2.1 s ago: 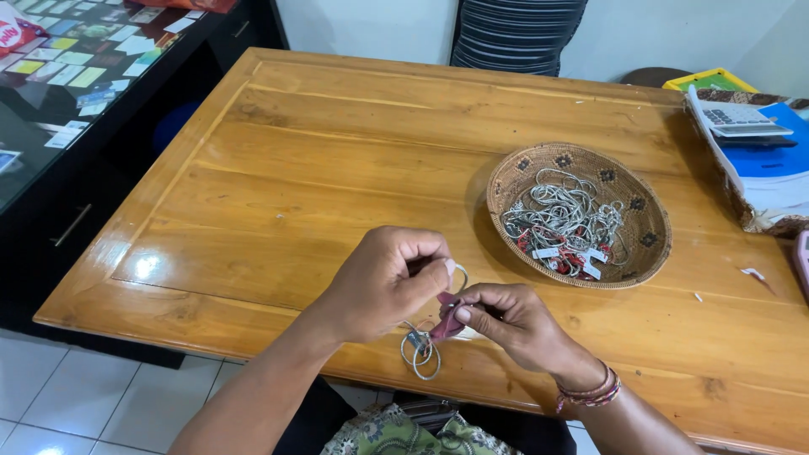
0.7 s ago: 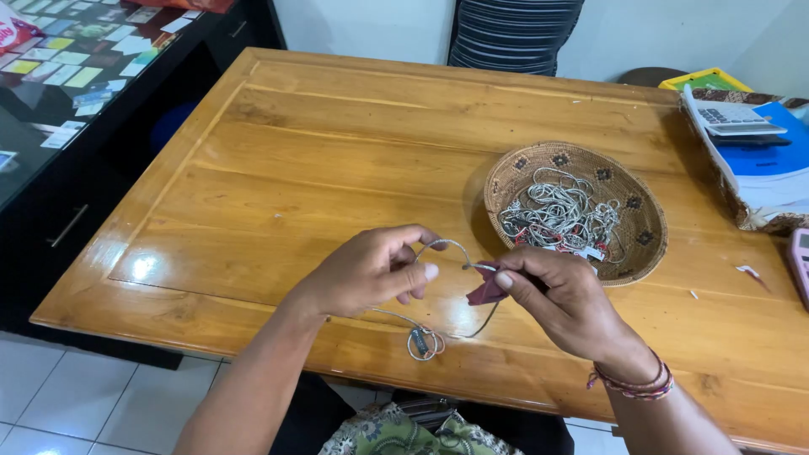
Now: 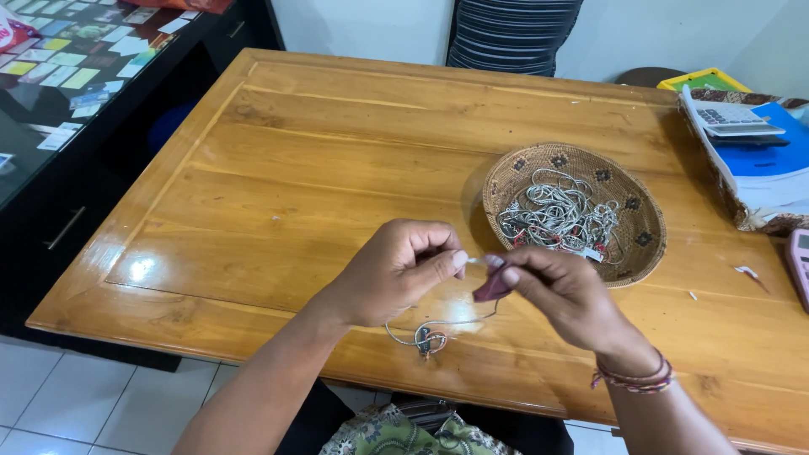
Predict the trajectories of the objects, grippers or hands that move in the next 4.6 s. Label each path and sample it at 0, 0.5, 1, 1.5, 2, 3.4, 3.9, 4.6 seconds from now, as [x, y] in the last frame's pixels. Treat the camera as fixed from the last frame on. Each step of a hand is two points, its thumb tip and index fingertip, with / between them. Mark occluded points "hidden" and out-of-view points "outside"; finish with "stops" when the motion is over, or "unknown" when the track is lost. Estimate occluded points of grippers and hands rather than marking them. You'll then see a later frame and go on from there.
small maroon polishing cloth: [493, 284] [473, 309] [477, 311] [447, 320] [447, 322] [497, 290] [495, 306] [495, 317]
silver chain necklace: [436, 329] [439, 328] [430, 322] [429, 334] [437, 343] [444, 331] [448, 335] [462, 335]
left hand: [461, 258]/[458, 276] [462, 261]/[423, 278] [437, 257]/[422, 283] [453, 263]/[447, 288] [455, 279]/[420, 301] [456, 292]/[450, 305] [468, 310]/[463, 317] [471, 311]/[470, 310]
right hand: [501, 276]/[486, 281] [481, 301]/[468, 315] [485, 308]/[473, 317] [449, 316]/[439, 322] [460, 306]/[456, 318] [517, 287]/[502, 292] [515, 299]/[503, 300] [511, 304]/[500, 305]

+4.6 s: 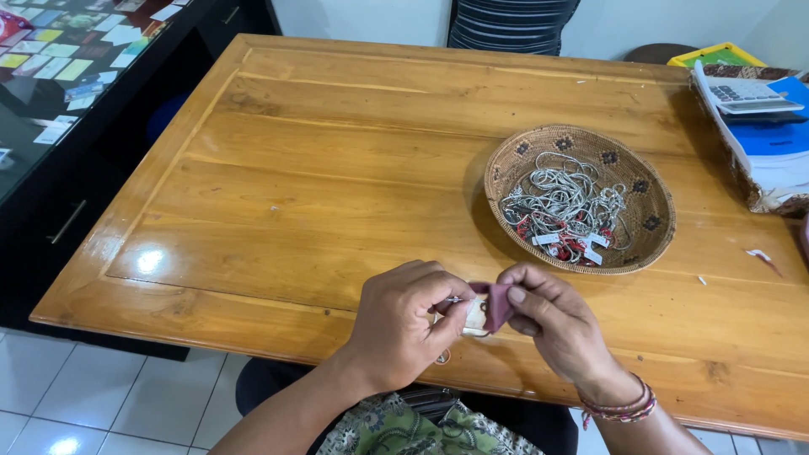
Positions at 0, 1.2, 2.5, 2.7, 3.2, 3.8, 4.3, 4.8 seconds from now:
small maroon polishing cloth: [496, 306] [491, 316] [483, 293] [478, 293] [481, 292] [478, 293] stops
silver chain necklace: [461, 325] [464, 324] [467, 295] [466, 284] [471, 285] [470, 281] [464, 302] [465, 307]
left hand: [470, 301]/[469, 300] [465, 307]/[469, 321] [463, 298]/[462, 312] [462, 298]/[465, 310] [466, 301]/[465, 315] [467, 305]/[470, 302] [462, 311]/[472, 296] [463, 310]/[462, 320]
right hand: [512, 293]/[500, 294] [497, 315]/[485, 305] [483, 307]/[483, 293] [490, 308]/[483, 291] [487, 304]/[486, 299] [478, 308]/[483, 298] [484, 302]/[487, 300] [475, 309]/[477, 303]

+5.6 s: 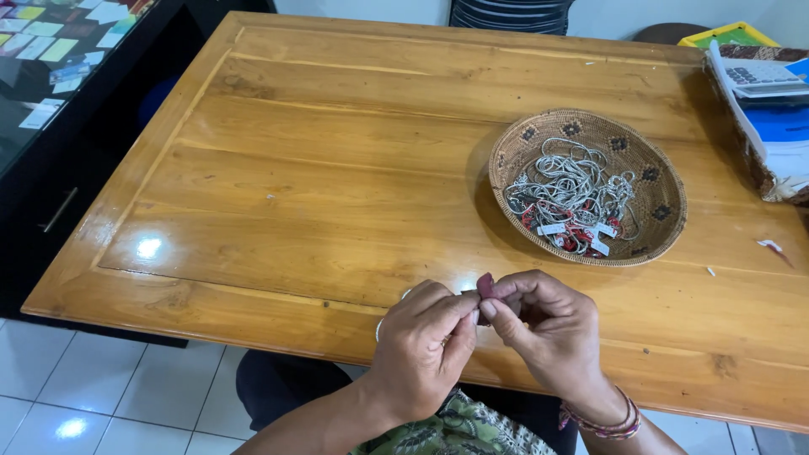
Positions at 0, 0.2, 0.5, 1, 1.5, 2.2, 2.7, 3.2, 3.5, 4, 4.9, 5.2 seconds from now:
small maroon polishing cloth: [487, 291] [488, 291] [490, 292] [490, 291] [487, 290] [486, 300] [485, 296] [499, 300] [492, 298] [488, 297] [494, 292] [502, 286]
silver chain necklace: [468, 296] [471, 295] [469, 296] [474, 300] [473, 294] [470, 302] [406, 304] [474, 300] [403, 309] [406, 306] [470, 308] [465, 307]
left hand: [472, 308]/[481, 303] [475, 311]/[482, 301] [476, 310]/[482, 299] [470, 306]/[479, 292] [473, 305]/[477, 295] [468, 312]/[477, 296] [468, 314]/[476, 310] [467, 308]/[487, 292] [478, 316]/[489, 311] [474, 312]/[494, 296] [470, 285]/[467, 298] [461, 278]/[468, 290]
right hand: [484, 307]/[492, 297] [488, 305]/[494, 296] [491, 305]/[494, 292] [495, 303]/[496, 289] [491, 300]/[495, 296] [490, 301]/[494, 300] [483, 308]/[487, 301] [500, 304]/[507, 305] [495, 307]/[496, 302] [481, 318]/[487, 309] [505, 287]/[501, 284] [512, 281]/[512, 278]

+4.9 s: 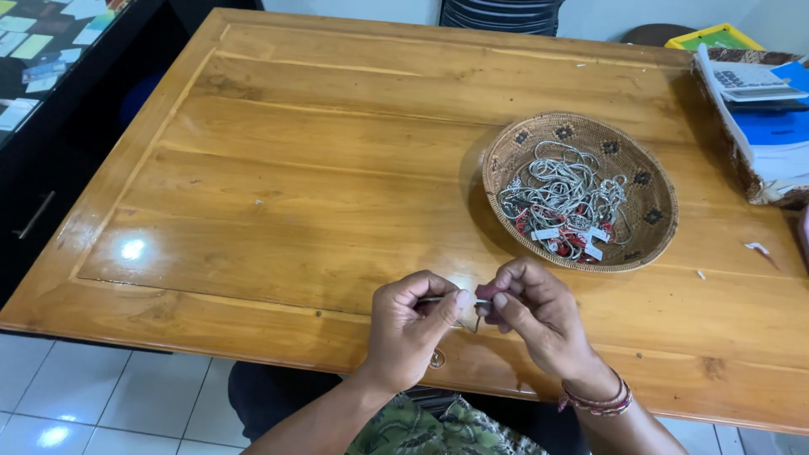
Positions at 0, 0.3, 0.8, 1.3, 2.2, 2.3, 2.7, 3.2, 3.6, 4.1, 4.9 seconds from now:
small maroon polishing cloth: [489, 301] [497, 294] [509, 303] [471, 303] [465, 306] [465, 298] [468, 293] [474, 288] [491, 277] [505, 274] [509, 278]
silver chain necklace: [465, 317] [460, 316] [446, 325] [420, 331] [439, 280] [442, 262] [415, 291] [434, 268] [443, 275] [434, 283] [444, 286]
left hand: [466, 294]/[463, 307] [456, 288]/[464, 299] [454, 292]/[457, 290] [454, 263]/[447, 269] [454, 294]/[463, 298] [449, 298]/[458, 306] [457, 313]/[451, 329] [457, 302]/[450, 326] [470, 306]/[455, 330] [476, 314]/[462, 333] [479, 316]/[466, 339]
right hand: [500, 295]/[496, 292] [507, 288]/[507, 285] [497, 306]/[490, 296] [478, 297]/[469, 299] [467, 309]/[472, 292] [464, 296]/[466, 276] [473, 272]/[469, 304] [475, 283]/[470, 286] [493, 280]/[480, 289] [498, 273]/[487, 298] [502, 264]/[491, 295]

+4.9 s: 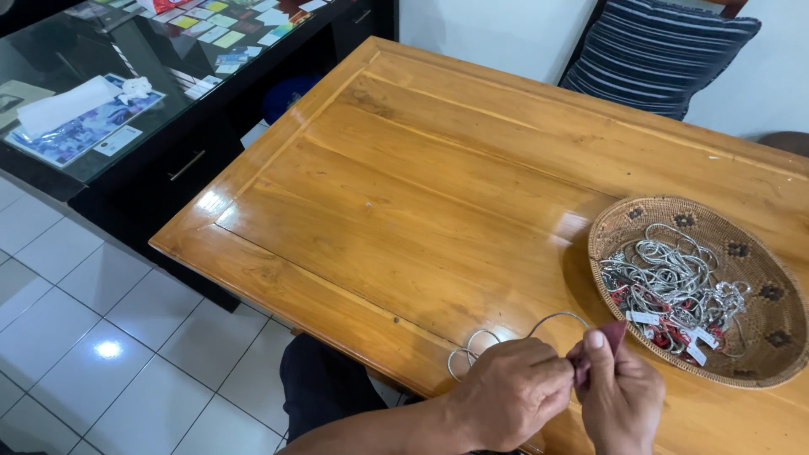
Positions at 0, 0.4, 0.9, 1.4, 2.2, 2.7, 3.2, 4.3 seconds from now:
small maroon polishing cloth: [597, 348] [580, 378] [573, 341] [566, 358] [562, 342] [578, 307] [553, 340] [605, 304]
silver chain necklace: [528, 332] [556, 328] [511, 330] [537, 332] [543, 323] [559, 347] [527, 319] [526, 345]
left hand: [566, 374]/[548, 392] [556, 347]/[541, 362] [559, 362]/[535, 376] [557, 365]/[552, 386] [561, 357]/[525, 373] [557, 371]/[547, 385] [539, 351]/[553, 311] [499, 321]/[503, 330]
right hand: [593, 331]/[570, 359] [577, 370]/[580, 360] [578, 326]/[568, 357] [575, 326]/[553, 359] [551, 337]/[543, 338] [581, 304]/[568, 331] [577, 348]/[562, 324] [611, 299]/[604, 318]

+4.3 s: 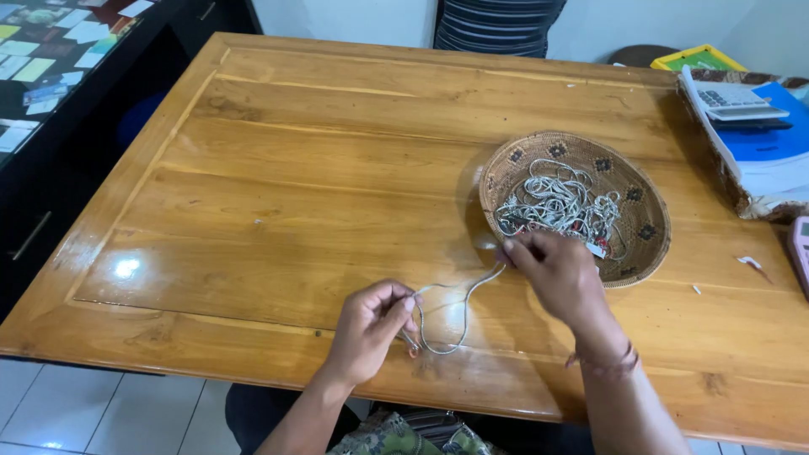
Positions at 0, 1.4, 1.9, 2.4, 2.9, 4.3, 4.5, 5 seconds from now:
small maroon polishing cloth: [506, 252] [468, 300] [477, 293] [453, 308] [446, 325] [454, 317] stops
silver chain necklace: [446, 313] [455, 318] [455, 316] [452, 329] [455, 308] stops
left hand: [413, 302]/[420, 308] [433, 301]/[428, 316] [427, 300]/[421, 316] [433, 300]/[429, 311] [432, 310]/[425, 317] [447, 306]/[445, 313] [450, 310]/[450, 317] [444, 293]/[442, 309]
right hand: [509, 245]/[509, 264] [466, 294]/[456, 295] [478, 284]/[468, 286] [453, 302]/[445, 285] [447, 312]/[430, 320] [478, 322]/[459, 297] [466, 326]/[461, 308] [456, 314]/[447, 319]

